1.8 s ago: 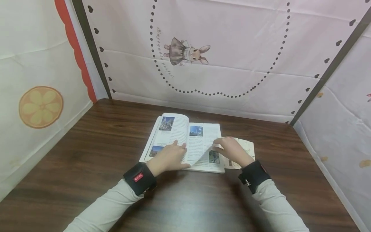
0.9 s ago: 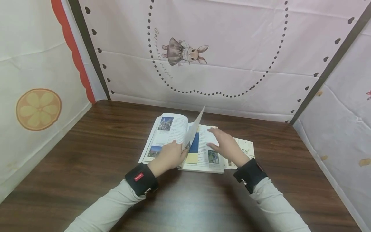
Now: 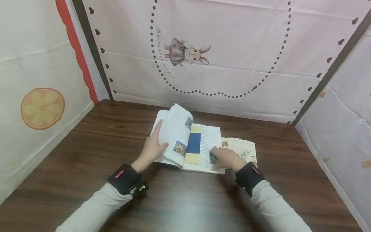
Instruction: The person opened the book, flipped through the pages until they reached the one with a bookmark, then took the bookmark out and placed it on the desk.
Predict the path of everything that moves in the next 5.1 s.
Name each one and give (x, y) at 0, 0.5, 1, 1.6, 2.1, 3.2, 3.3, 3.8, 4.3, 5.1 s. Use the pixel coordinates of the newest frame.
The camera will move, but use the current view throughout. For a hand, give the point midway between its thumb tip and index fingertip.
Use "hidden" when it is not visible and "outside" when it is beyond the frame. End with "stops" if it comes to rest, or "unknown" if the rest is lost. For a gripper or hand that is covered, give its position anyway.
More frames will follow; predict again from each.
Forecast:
dark blue and yellow bookmark: (194, 144) (194, 144) (194, 144) (193, 143) (197, 142) (260, 157) stops
left hand: (158, 132) (173, 143) (175, 149) stops
right hand: (203, 159) (203, 159) (201, 157) (191, 145) (194, 146) (256, 161) (256, 161) (237, 151) (202, 161) (203, 162)

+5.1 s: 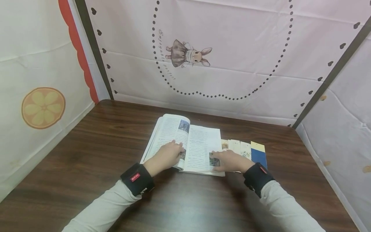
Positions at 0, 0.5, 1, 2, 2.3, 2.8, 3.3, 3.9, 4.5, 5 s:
left hand: (176, 151) (178, 158) (182, 156) (169, 140) (174, 152) (172, 150) (180, 156) (179, 154) (159, 143) (164, 141)
right hand: (203, 163) (202, 157) (194, 149) (205, 164) (204, 163) (205, 161) (205, 144) (196, 136) (204, 160) (205, 163)

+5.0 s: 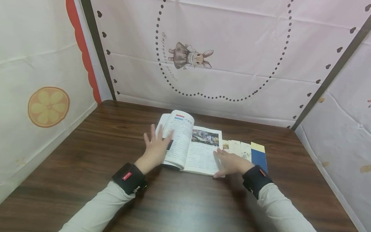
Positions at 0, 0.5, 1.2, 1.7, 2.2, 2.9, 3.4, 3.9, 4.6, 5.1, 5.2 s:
left hand: (166, 141) (176, 151) (183, 158) (179, 151) (167, 140) (176, 153) (176, 154) (184, 160) (181, 152) (171, 144) (168, 139)
right hand: (206, 162) (209, 159) (200, 138) (204, 139) (205, 163) (206, 162) (209, 154) (198, 141) (198, 137) (202, 163) (202, 163)

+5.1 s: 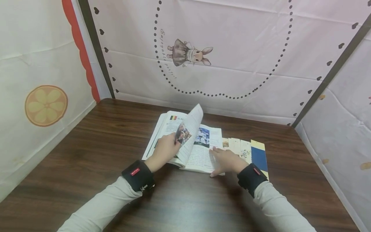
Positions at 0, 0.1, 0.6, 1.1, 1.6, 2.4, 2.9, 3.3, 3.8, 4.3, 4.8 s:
light blue and cream bookmark: hidden hidden hidden hidden (199, 151) (199, 151) (199, 151) (199, 151) (200, 142) (197, 141) (246, 145)
left hand: (170, 142) (167, 138) (178, 155) (179, 158) (182, 162) (178, 151) (163, 136) (168, 135) (178, 151) (177, 156) (177, 155)
right hand: (202, 161) (202, 161) (201, 161) (204, 158) (201, 145) (203, 134) (202, 156) (202, 156) (197, 149) (196, 146) (244, 150)

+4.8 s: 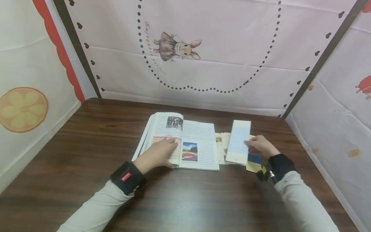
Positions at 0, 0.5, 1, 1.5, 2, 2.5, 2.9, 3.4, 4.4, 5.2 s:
light blue and cream bookmark: (239, 142) (255, 153) stops
left hand: (169, 155) (169, 154) (169, 155) (170, 156) (173, 156) (176, 156) (173, 151) (171, 148) (171, 153) (178, 159)
right hand: (236, 145) (253, 158) (226, 148) (191, 161) (194, 160) (191, 143) (188, 138) (196, 145) (197, 159) (197, 144)

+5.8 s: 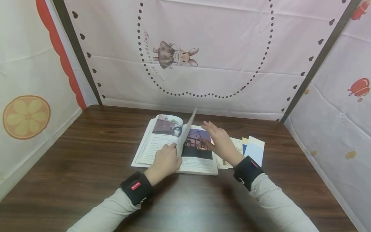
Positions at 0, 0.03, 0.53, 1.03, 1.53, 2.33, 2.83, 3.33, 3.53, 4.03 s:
left hand: (171, 153) (171, 152) (159, 141) (157, 142) (172, 155) (176, 157) (161, 136) (170, 161) (171, 158) (175, 165)
right hand: (194, 136) (195, 138) (195, 162) (195, 162) (199, 158) (193, 139) (196, 159) (195, 161) (196, 160) (199, 155)

